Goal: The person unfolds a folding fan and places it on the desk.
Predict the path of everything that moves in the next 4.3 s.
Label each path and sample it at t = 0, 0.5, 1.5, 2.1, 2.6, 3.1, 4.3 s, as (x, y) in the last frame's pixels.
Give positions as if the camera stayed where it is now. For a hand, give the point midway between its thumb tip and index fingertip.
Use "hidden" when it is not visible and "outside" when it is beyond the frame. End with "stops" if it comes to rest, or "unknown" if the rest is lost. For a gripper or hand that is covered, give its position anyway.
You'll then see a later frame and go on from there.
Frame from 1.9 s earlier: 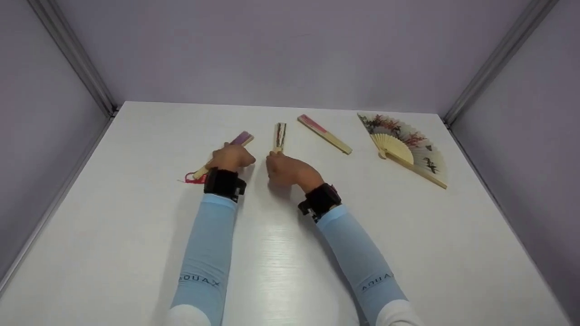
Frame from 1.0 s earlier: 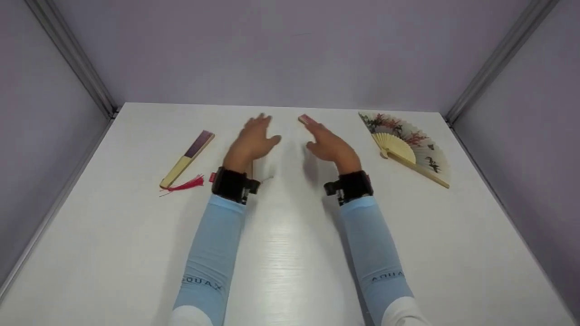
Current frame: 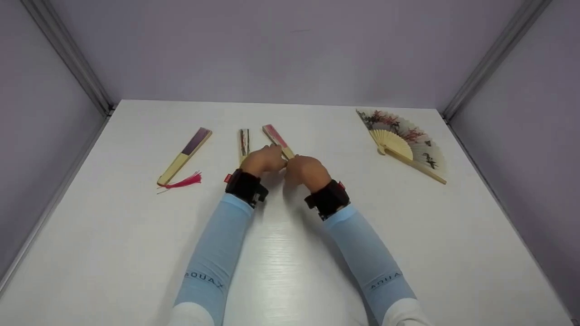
pink and white folding fan: (284, 148) (279, 151) (290, 133) (282, 107) (290, 108) stops
left hand: (286, 159) (286, 155) (287, 130) (289, 115) (294, 116) (294, 118) (287, 119)
right hand: (295, 175) (292, 162) (291, 145) (286, 121) (293, 121) (295, 121) (299, 121)

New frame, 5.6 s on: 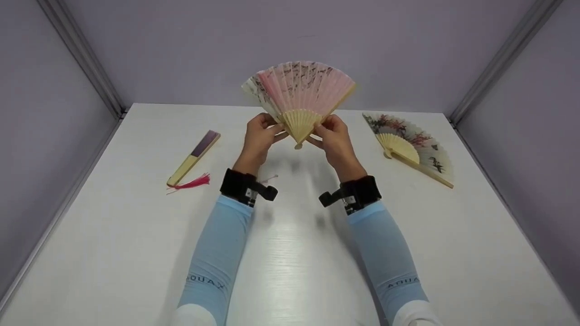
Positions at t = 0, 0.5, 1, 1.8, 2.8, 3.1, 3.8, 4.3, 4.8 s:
pink and white folding fan: (300, 104) (302, 102) (300, 90) (303, 96) (297, 92) (302, 98) (334, 129) (342, 137) (343, 139)
left hand: (285, 120) (283, 119) (278, 117) (287, 122) (285, 118) (289, 119) (316, 133) (322, 138) (324, 144)
right hand: (315, 119) (319, 118) (325, 118) (324, 122) (313, 126) (318, 140) (348, 163) (344, 164) (342, 167)

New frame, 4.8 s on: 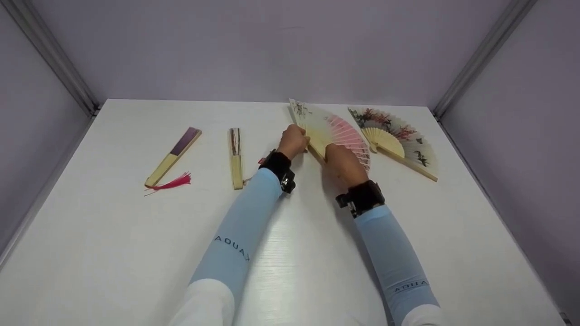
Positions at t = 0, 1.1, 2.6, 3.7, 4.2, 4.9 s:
pink and white folding fan: (328, 134) (325, 135) (326, 133) (315, 137) stops
left hand: (309, 140) (310, 145) (311, 137) (288, 119) (222, 119) (235, 155)
right hand: (327, 163) (332, 162) (333, 160) (313, 130) (256, 118) (238, 159)

